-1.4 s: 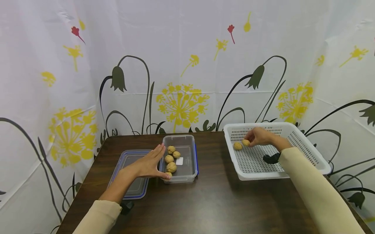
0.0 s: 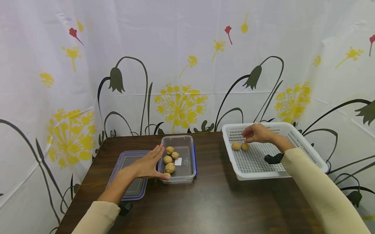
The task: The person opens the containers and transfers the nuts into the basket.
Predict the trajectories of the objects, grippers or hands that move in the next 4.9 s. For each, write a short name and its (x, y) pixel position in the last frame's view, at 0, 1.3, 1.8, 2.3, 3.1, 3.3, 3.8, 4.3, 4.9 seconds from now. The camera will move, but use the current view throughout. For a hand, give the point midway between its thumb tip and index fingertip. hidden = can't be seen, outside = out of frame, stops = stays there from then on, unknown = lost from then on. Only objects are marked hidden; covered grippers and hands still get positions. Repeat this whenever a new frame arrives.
tan walnut: (170, 168) (170, 168) (170, 168) (170, 168) (170, 168) (170, 168) (170, 168) (170, 167) (177, 159)
right hand: (236, 139) (207, 136) (190, 141) (176, 153) (167, 164) (165, 166) (164, 167) (164, 167) (170, 157)

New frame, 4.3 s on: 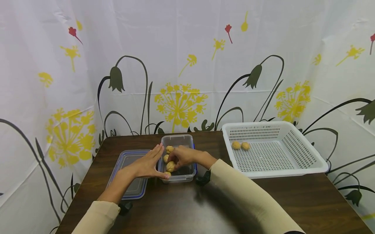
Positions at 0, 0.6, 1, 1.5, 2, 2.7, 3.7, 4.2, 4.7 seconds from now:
tan walnut: (171, 166) (177, 158) (184, 151) (200, 144) (215, 139) (234, 134) (255, 144) stops
right hand: (164, 166) (171, 157) (177, 150) (192, 142) (208, 137) (227, 133) (247, 144) (246, 145) (240, 136)

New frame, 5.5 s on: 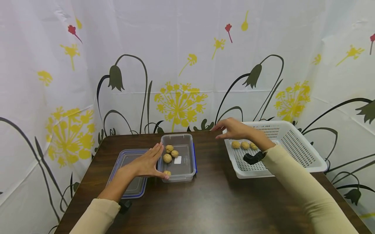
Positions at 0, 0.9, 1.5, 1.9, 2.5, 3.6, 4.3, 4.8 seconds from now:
tan walnut: (167, 174) (167, 174) (167, 174) (167, 174) (168, 173) (184, 156) (206, 144) (225, 137)
right hand: (207, 135) (173, 156) (163, 171) (160, 174) (161, 174) (176, 155) (198, 144) (217, 138)

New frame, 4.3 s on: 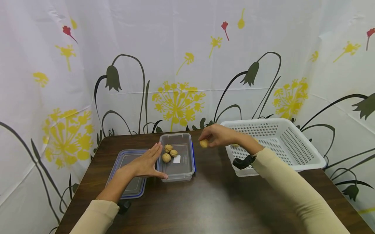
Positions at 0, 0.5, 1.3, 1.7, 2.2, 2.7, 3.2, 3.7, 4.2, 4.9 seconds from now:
tan walnut: (204, 143) (223, 136) (240, 144) (240, 147) (238, 150) stops
right hand: (196, 143) (216, 136) (232, 144) (231, 148) (229, 151) (228, 144) (219, 138) (205, 136) (184, 142) (167, 153)

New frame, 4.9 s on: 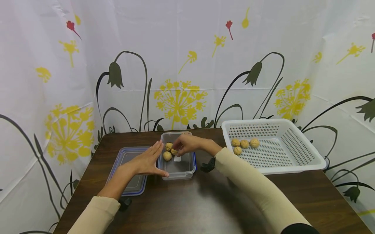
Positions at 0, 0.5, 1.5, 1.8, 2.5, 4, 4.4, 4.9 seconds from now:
tan walnut: (167, 156) (167, 156) (166, 164) (166, 165) (172, 159) (197, 147) (210, 141) (228, 138)
right hand: (168, 151) (164, 156) (161, 164) (161, 165) (166, 159) (190, 148) (203, 143) (221, 139)

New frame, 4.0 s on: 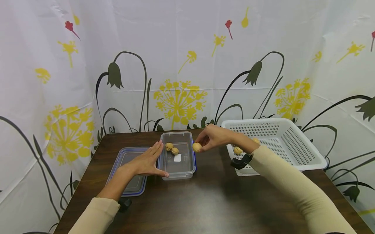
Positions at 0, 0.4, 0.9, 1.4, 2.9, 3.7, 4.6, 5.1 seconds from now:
tan walnut: (197, 148) (210, 141) (228, 138) (241, 141) (246, 151) stops
right hand: (190, 148) (203, 143) (221, 139) (234, 142) (236, 143) (218, 137) (188, 140) (178, 144)

